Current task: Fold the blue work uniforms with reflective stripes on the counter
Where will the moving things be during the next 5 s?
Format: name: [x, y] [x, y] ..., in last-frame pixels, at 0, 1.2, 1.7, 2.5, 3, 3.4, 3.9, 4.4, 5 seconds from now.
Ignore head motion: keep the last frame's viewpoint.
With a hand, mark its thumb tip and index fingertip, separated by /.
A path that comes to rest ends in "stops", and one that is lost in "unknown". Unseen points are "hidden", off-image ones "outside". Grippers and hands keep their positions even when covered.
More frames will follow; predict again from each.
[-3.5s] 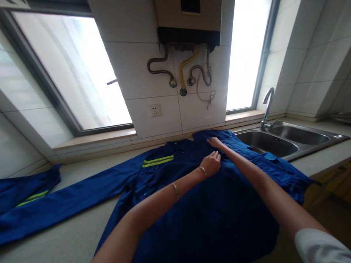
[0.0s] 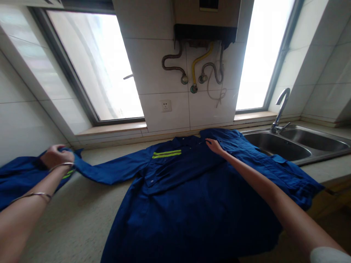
left hand: [71, 147]/[68, 144] [137, 174]/[146, 163] [139, 170]/[138, 160] [182, 162]/[183, 154] [175, 161]/[175, 154] [169, 164]/[171, 156] [163, 189]/[169, 185] [157, 176]/[161, 175] [149, 178]/[159, 164]
right hand: [206, 142]/[204, 139] [218, 157]/[217, 153] [215, 152]/[217, 152] [189, 156]/[188, 150] [197, 151]/[197, 145] [198, 153]/[198, 145] [208, 174]/[198, 164] [215, 149]/[208, 149] [222, 171]/[209, 165]

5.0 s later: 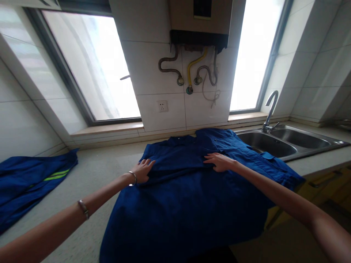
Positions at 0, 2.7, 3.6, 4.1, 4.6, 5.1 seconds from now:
blue work jacket with reflective stripes: [185, 194] [182, 187] [172, 163] [174, 162] [171, 185] [172, 186]
left hand: [146, 176]/[155, 162] [117, 179]/[127, 170] [137, 158]/[134, 162] [134, 164]/[134, 171] unknown
right hand: [215, 167]/[203, 162] [272, 165]/[257, 161] [209, 135]/[212, 136] [214, 148]/[218, 144] [224, 164]/[224, 158] [200, 141]/[204, 142]

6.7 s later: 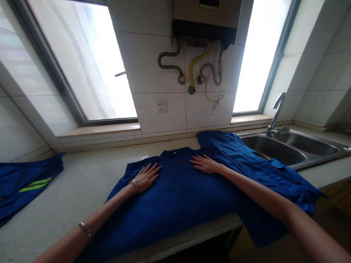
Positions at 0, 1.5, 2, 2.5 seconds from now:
blue work jacket with reflective stripes: [171, 199] [170, 196] [171, 194] [174, 191]
left hand: [157, 176]/[160, 167] [118, 194]/[107, 202] [130, 183]/[123, 191] [132, 182]/[132, 187]
right hand: [196, 168]/[191, 161] [245, 189]/[236, 178] [236, 168]/[236, 171] unknown

